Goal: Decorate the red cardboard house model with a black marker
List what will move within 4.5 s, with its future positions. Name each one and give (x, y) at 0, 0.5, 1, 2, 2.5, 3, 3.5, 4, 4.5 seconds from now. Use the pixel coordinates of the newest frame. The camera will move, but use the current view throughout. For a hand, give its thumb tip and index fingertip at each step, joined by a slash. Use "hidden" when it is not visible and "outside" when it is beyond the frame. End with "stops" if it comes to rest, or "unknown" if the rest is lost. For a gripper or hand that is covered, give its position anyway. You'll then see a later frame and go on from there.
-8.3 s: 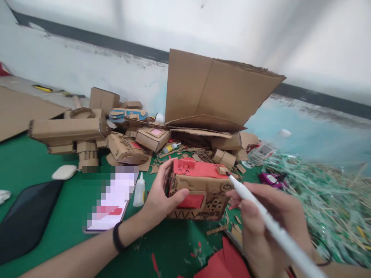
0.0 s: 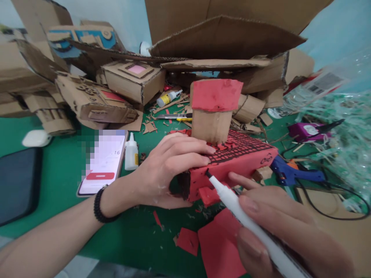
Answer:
white marker with black cap: hidden hidden (252, 248) (255, 236) (232, 234) (247, 222) (227, 233) (245, 222) (267, 185)
left hand: (206, 213)/(212, 167) (207, 210)/(211, 167) (206, 212)/(211, 166) (203, 209)/(209, 166) (201, 208)/(208, 166) (202, 209)/(207, 167) (201, 210)/(208, 166) (201, 206)/(210, 165) (201, 206)/(210, 158)

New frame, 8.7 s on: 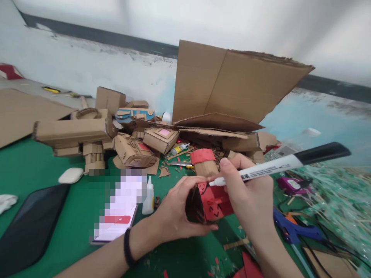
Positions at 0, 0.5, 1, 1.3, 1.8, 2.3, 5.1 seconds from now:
red cardboard model: (211, 196) (211, 196) (210, 196) (210, 196) (210, 196) (210, 196) (237, 207)
white marker with black cap: (278, 165) (266, 166) (266, 168) (267, 167) (264, 167) (265, 167) hidden
left hand: (217, 235)/(208, 182) (216, 234)/(207, 181) (216, 234)/(208, 182) (217, 235)/(207, 180) (215, 233)/(207, 181) (214, 231)/(207, 181) (221, 237)/(217, 196)

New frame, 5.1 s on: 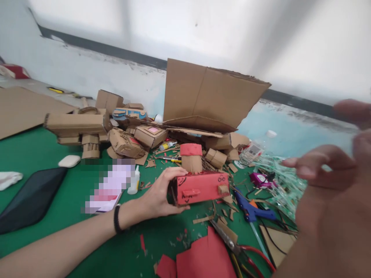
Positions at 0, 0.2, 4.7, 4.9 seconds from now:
red cardboard model: (200, 185) (197, 181) (190, 185) (187, 179)
white marker with black cap: hidden outside hidden (224, 201)
left hand: (187, 210)/(184, 175) (184, 200)/(179, 166) (181, 213)/(178, 165) (179, 204)/(170, 155)

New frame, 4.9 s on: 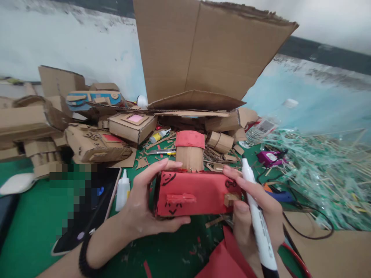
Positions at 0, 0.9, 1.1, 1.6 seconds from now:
red cardboard model: (196, 192) (197, 225) (206, 216) (191, 187)
white marker with black cap: (259, 222) outside (362, 213) (302, 188)
left hand: (189, 226)/(164, 164) (197, 218)/(191, 176) (197, 246)/(209, 193) (178, 202)/(182, 177)
right hand: (231, 200)/(239, 179) (304, 233)/(280, 175) (341, 175)/(286, 132) (244, 171)/(247, 182)

